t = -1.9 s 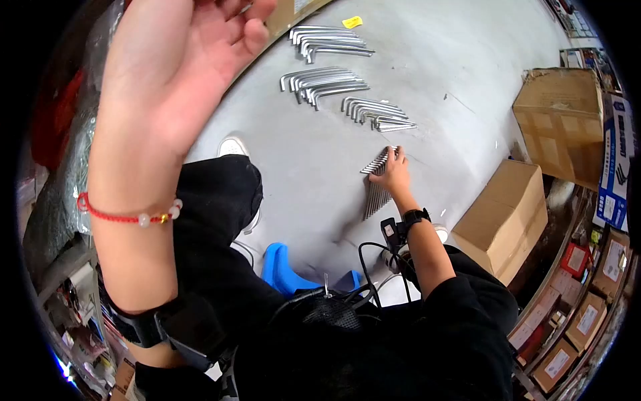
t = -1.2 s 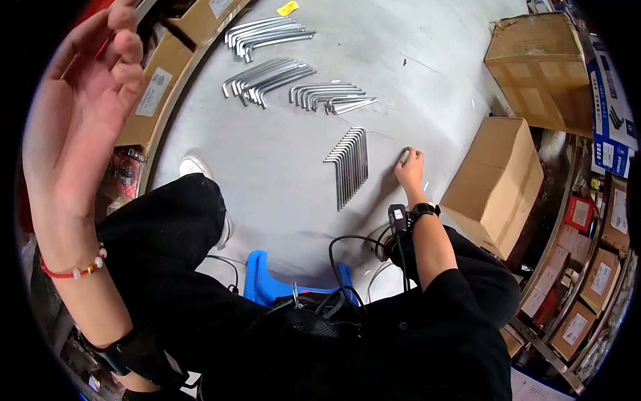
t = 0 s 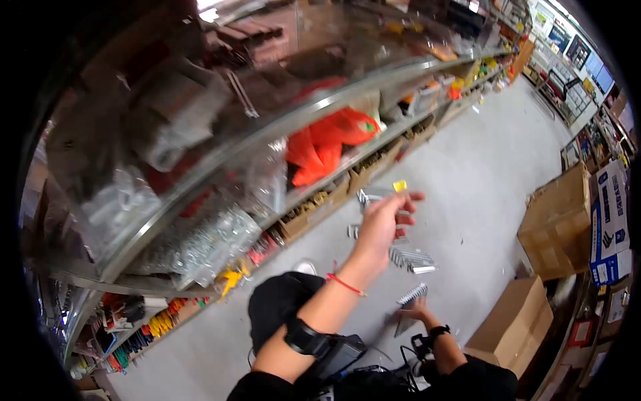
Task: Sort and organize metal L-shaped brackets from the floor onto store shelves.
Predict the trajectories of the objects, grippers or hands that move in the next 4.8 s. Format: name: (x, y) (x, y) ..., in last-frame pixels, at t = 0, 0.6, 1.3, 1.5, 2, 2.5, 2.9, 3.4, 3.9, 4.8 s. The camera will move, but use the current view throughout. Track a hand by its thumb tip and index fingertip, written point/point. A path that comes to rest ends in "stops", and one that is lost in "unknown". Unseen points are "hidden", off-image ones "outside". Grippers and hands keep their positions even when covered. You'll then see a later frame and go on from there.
small bunch of L-shaped hex keys: (241, 94) (236, 85) (252, 81) (256, 80) (299, 49) (320, 50) (317, 50) (323, 57) (320, 50) (362, 34)
left hand: (404, 197)/(418, 200) (369, 184)/(380, 175) (368, 186)/(381, 178) (373, 176)/(393, 166) (393, 196)/(399, 198) (399, 199)/(403, 201) (399, 199)/(408, 199) (403, 199)/(416, 195) (396, 203)/(412, 198) (397, 197)/(414, 193)
right hand: (397, 313)/(418, 293) (229, 123)/(245, 92) (260, 112)/(258, 104) (281, 108)/(282, 103) (322, 56)/(322, 71) (340, 60)/(345, 74) (340, 69)/(348, 65) (348, 69)/(348, 65) (346, 82)/(348, 79) (376, 49)/(378, 51)

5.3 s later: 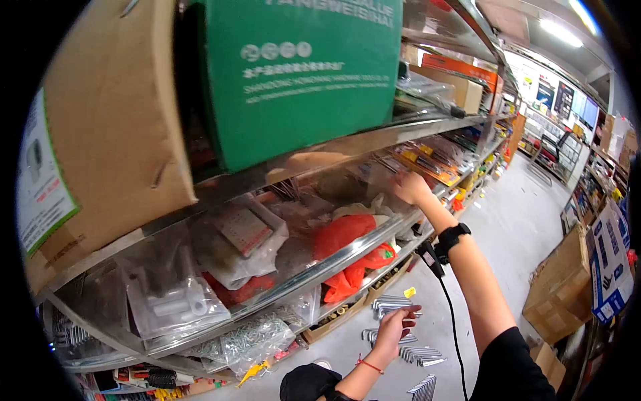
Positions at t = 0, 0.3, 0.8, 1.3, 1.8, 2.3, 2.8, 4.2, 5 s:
right hand: (394, 183)/(395, 182) (393, 186)/(395, 184) (395, 186)/(397, 183) (394, 188)/(395, 185) (400, 182)/(396, 177) (398, 181)/(397, 176) (401, 176)/(404, 173) (401, 173)/(411, 172) (402, 174)/(411, 172)

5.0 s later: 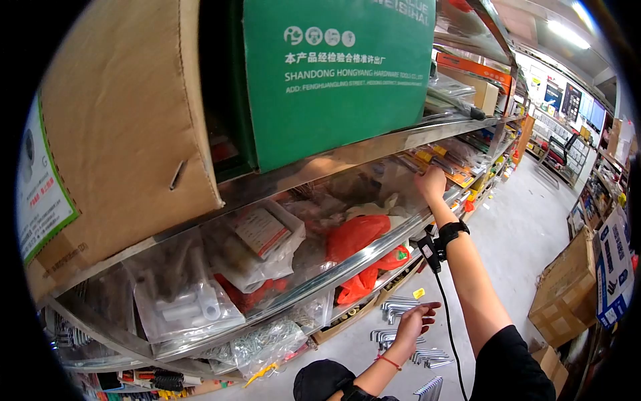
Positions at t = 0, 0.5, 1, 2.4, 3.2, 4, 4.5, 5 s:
left hand: (425, 310)/(439, 305) (426, 310)/(436, 306) (428, 308)/(441, 303) (434, 304)/(444, 302) (399, 299)/(409, 290) (418, 331)/(425, 323) (436, 334)/(441, 329) (426, 330)/(430, 327)
right hand: (417, 175)/(427, 173) (418, 175)/(430, 168) (421, 174)/(428, 169) (471, 194)/(482, 188) (451, 398)/(454, 390) outside outside (432, 399)/(439, 398)

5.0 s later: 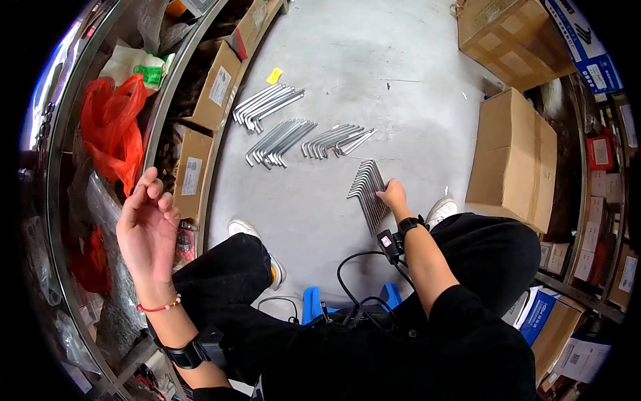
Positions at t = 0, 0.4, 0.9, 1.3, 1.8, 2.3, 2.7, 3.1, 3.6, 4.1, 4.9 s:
silver L-shaped hex key: hidden hidden hidden hidden (372, 178) (374, 181) (376, 183) (369, 122) (359, 269) (356, 271) (292, 266)
silver L-shaped hex key: hidden hidden hidden hidden (378, 175) (379, 178) (380, 179) (380, 109) (370, 267) (366, 269) (399, 232)
left hand: (138, 188)/(154, 169) (130, 201)/(145, 180) (135, 200)/(152, 180) (136, 200)/(153, 180) (133, 199)/(149, 181) (128, 204)/(143, 188) (130, 203)/(146, 186) (261, 197)/(286, 178) (379, 291)/(387, 271) (365, 285)/(360, 283) (301, 277)/(316, 263)
right hand: (379, 193)/(388, 188) (379, 194)/(387, 188) (380, 194)/(386, 189) (380, 195)/(385, 190) (376, 197)/(382, 193) (381, 202)/(385, 197) (385, 196)/(385, 199) (405, 206)/(384, 204) (381, 312)/(366, 303) (366, 318)/(366, 306) (378, 286)/(402, 280)

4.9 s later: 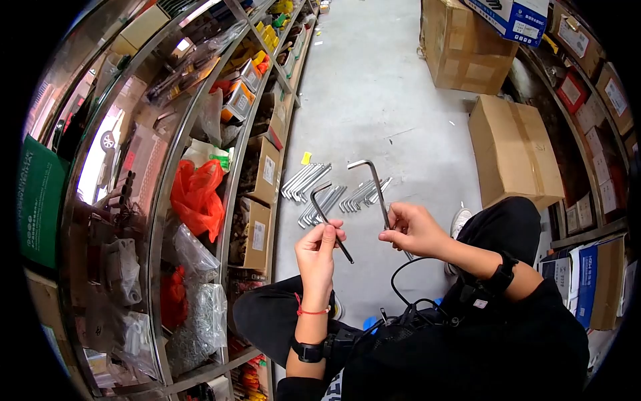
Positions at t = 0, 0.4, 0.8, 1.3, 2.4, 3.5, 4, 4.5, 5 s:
silver L-shaped hex key: (329, 223) (333, 225) hidden hidden (331, 226) (343, 230) (343, 240) (341, 241) (350, 239)
silver L-shaped hex key: (382, 200) (377, 205) (377, 205) (378, 207) (377, 206) (366, 224) (371, 225) (378, 212) (381, 211)
right hand: (382, 236)/(397, 231) (379, 242)/(395, 235) (380, 242)/(394, 234) (381, 243)/(395, 234) (384, 241)/(396, 233) (381, 249)/(394, 238) (384, 245)/(389, 238) (395, 220)/(402, 214) (400, 220)/(405, 216)

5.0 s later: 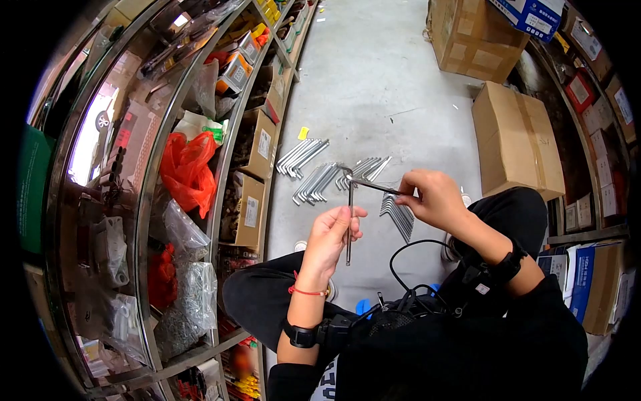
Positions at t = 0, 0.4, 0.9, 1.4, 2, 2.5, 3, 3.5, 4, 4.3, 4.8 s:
silver L-shaped hex key: (350, 217) (347, 211) (348, 213) (349, 214) (346, 210) (354, 210) (360, 212) (364, 209) (370, 211) stops
silver L-shaped hex key: (384, 188) (380, 193) (385, 192) (381, 190) (379, 184) (376, 193) (371, 208) (370, 208) (375, 208) stops
left hand: (347, 205)/(362, 214) (343, 204)/(359, 211) (345, 206)/(361, 215) (346, 207)/(361, 216) (343, 204)/(356, 206) (356, 208)/(359, 205) (363, 210)/(365, 205) (366, 211)/(370, 206) (370, 211)/(374, 209) stops
right hand: (404, 199)/(409, 194) (401, 203)/(406, 199) (406, 197)/(416, 189) (402, 199)/(412, 192) (395, 203)/(396, 206) (390, 214)/(385, 223) (387, 226)/(385, 227) (387, 228)/(386, 227) (388, 227)/(390, 225) (387, 231)/(392, 229) (388, 233)/(394, 233)

